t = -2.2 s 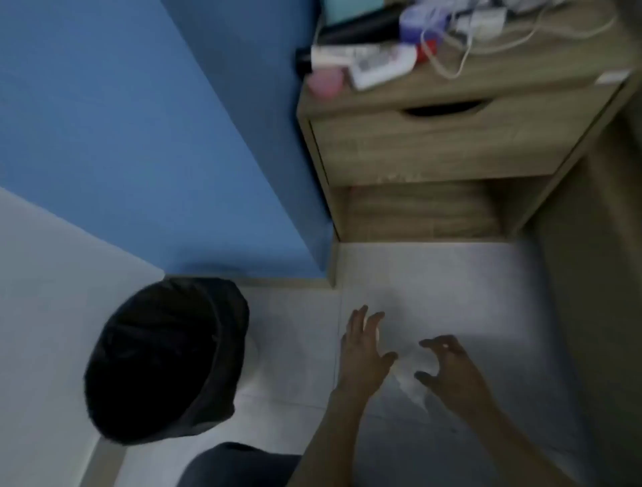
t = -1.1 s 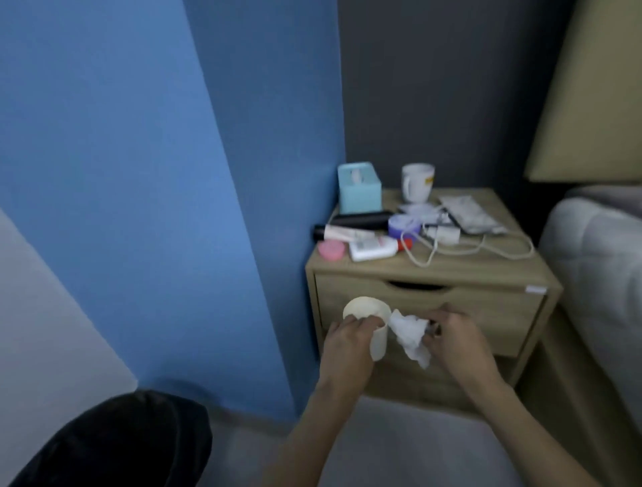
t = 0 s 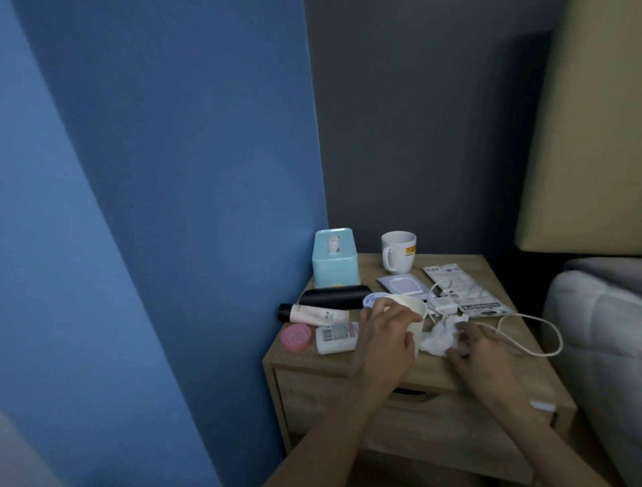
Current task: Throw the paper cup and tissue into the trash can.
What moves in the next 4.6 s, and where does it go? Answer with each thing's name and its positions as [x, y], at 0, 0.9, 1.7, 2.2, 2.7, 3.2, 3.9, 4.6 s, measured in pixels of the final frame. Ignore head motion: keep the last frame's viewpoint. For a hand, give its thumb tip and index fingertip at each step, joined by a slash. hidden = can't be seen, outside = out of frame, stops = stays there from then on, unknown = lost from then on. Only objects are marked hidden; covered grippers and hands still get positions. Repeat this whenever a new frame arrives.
left hand: [405, 335]/[418, 316] [316, 395]/[348, 338] unknown
right hand: [449, 356]/[455, 332] [365, 377]/[368, 315] unknown

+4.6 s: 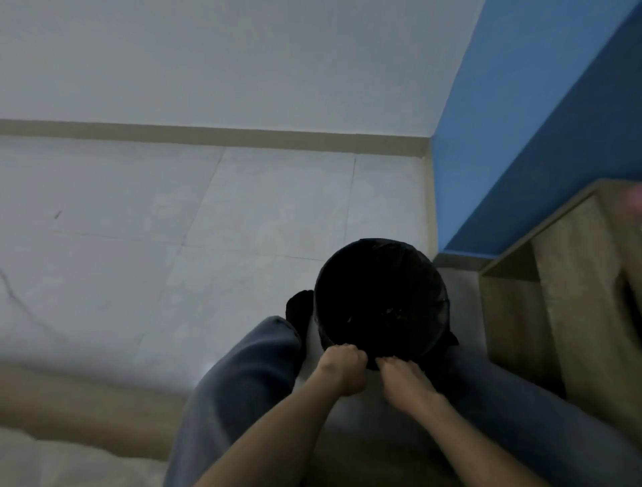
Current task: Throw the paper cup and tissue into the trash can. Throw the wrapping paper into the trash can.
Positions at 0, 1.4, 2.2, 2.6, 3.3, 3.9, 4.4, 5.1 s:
white paper cup: hidden outside outside [610, 126] [375, 270] [365, 313] hidden hidden
crumpled white tissue: hidden outside outside outside [420, 277] [392, 320] [393, 364] [393, 364]
trash can with black liner: [381, 301] [419, 317] stops
left hand: [357, 371]/[356, 362] outside outside [630, 147]/[585, 133] [383, 276]/[376, 270] [371, 314]/[367, 289] [499, 265]/[492, 239] outside
right hand: [386, 375]/[374, 356] outside outside outside [427, 281]/[429, 268] [409, 313]/[402, 285] [577, 255]/[565, 232] outside

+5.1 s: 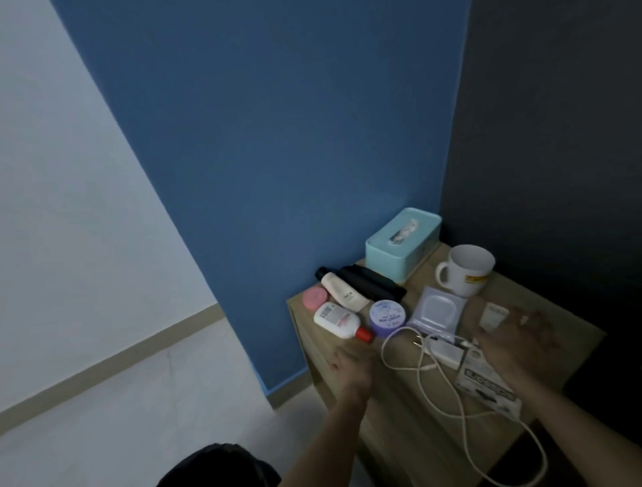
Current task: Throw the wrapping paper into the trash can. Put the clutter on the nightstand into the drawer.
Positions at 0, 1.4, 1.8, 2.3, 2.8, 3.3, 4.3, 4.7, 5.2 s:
trash can with black liner: [219, 469] [219, 469] [219, 469] outside outside outside [183, 384] stops
scissors packaging card: [492, 363] [311, 321] [192, 457] outside outside [204, 397] stops
left hand: [373, 351]/[343, 347] [274, 356]/[281, 348] outside outside outside outside [125, 429]/[128, 429] [150, 405]/[149, 398] [339, 344]/[339, 327]
right hand: [475, 330]/[518, 319] [311, 325]/[302, 329] [220, 457]/[223, 453] outside outside [269, 472]/[265, 477] [236, 352]/[236, 362] [245, 333]/[240, 344] [400, 340]/[395, 323]

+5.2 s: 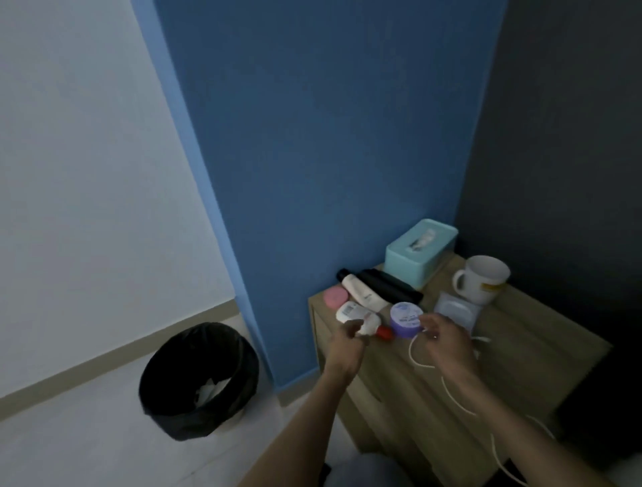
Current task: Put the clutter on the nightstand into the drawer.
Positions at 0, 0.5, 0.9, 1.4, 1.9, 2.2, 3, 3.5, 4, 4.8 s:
round purple jar: [406, 318] [414, 317] [411, 319] [413, 319] [416, 293] [394, 336] [389, 355] stops
white charger plug: hidden [465, 348] [465, 347] [461, 346] [467, 311] [435, 357] [436, 377] stops
wooden drawer: [369, 402] [369, 402] [369, 402] [369, 402] [369, 402] [369, 402] [369, 402] [370, 416] [373, 416] [345, 424]
left hand: [371, 337]/[369, 323] [429, 324]/[424, 304] [425, 326]/[411, 301] [427, 327]/[413, 301] [429, 305]/[411, 277] [406, 347]/[386, 318] [355, 365]/[340, 351] [357, 368]/[351, 370] [374, 375]/[352, 372] [350, 406]/[328, 389]
right hand: [427, 338]/[423, 322] [470, 360]/[477, 351] [459, 353]/[468, 344] [459, 348]/[467, 338] [469, 324]/[473, 305] [437, 369]/[440, 356] [386, 398]/[379, 362] [388, 393]/[382, 356] stops

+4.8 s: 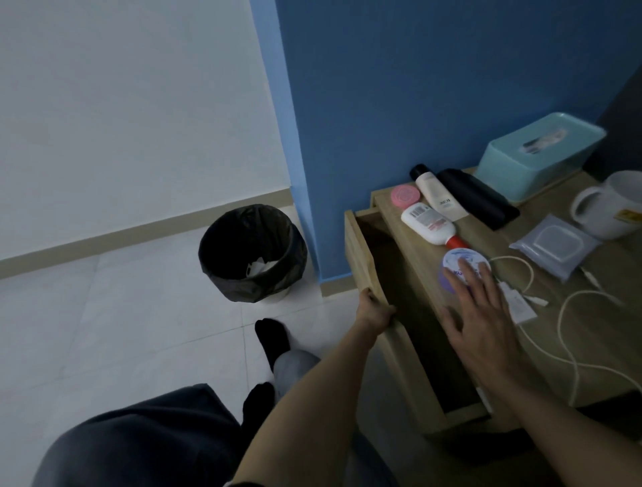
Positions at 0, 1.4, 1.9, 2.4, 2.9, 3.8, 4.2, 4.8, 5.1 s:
round purple jar: [464, 268] [464, 268] [466, 274] [377, 325] hidden hidden hidden hidden [376, 401]
white charger plug: [518, 305] [518, 305] [501, 298] [429, 330] [404, 396] hidden hidden hidden [416, 401]
wooden drawer: [386, 326] [359, 319] stops
small round pink container: [404, 196] [404, 196] [404, 196] [404, 196] [404, 196] [404, 196] [406, 192] [398, 206] [381, 228]
white bottle with red cap: [429, 224] [429, 224] [429, 224] [429, 224] [429, 224] [429, 223] [429, 224] [428, 224] [420, 238]
left hand: [395, 311]/[373, 290] [446, 301]/[448, 257] [474, 294]/[458, 261] [397, 347]/[368, 298] [376, 396]/[365, 366] [413, 224]/[407, 199] [411, 193]/[405, 175] [398, 212]/[395, 203] [389, 240]/[377, 217]
right hand: [444, 310]/[450, 267] [506, 369]/[525, 330] [500, 323]/[503, 308] [427, 359]/[436, 319] [405, 382]/[407, 373] [449, 248]/[454, 229] [430, 250]/[451, 223] [436, 252]/[446, 245] [432, 266]/[436, 247]

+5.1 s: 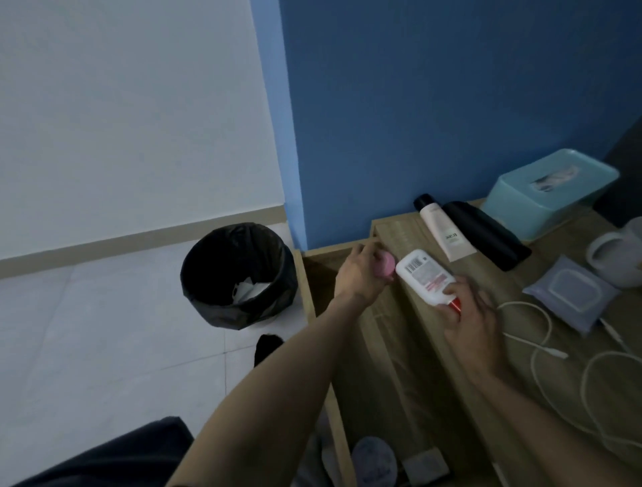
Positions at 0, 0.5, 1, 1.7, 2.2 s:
small round pink container: [384, 264] hidden hidden [381, 400] hidden
white bottle with red cap: [427, 278] [391, 380] [389, 389] [407, 393] [407, 393]
cream tube with black cap: [443, 229] [443, 229] [443, 229] [442, 223] [424, 241]
lavender wet wipes pack: [573, 292] [573, 292] [573, 292] [558, 288] [558, 290]
left hand: [393, 278]/[380, 252] [361, 375]/[353, 340] [371, 390]/[354, 359] [461, 249]/[463, 223] [460, 264]/[445, 248]
right hand: [440, 311]/[445, 290] [407, 401]/[403, 378] [396, 397]/[397, 376] [544, 281]/[590, 285] [542, 282]/[598, 273]

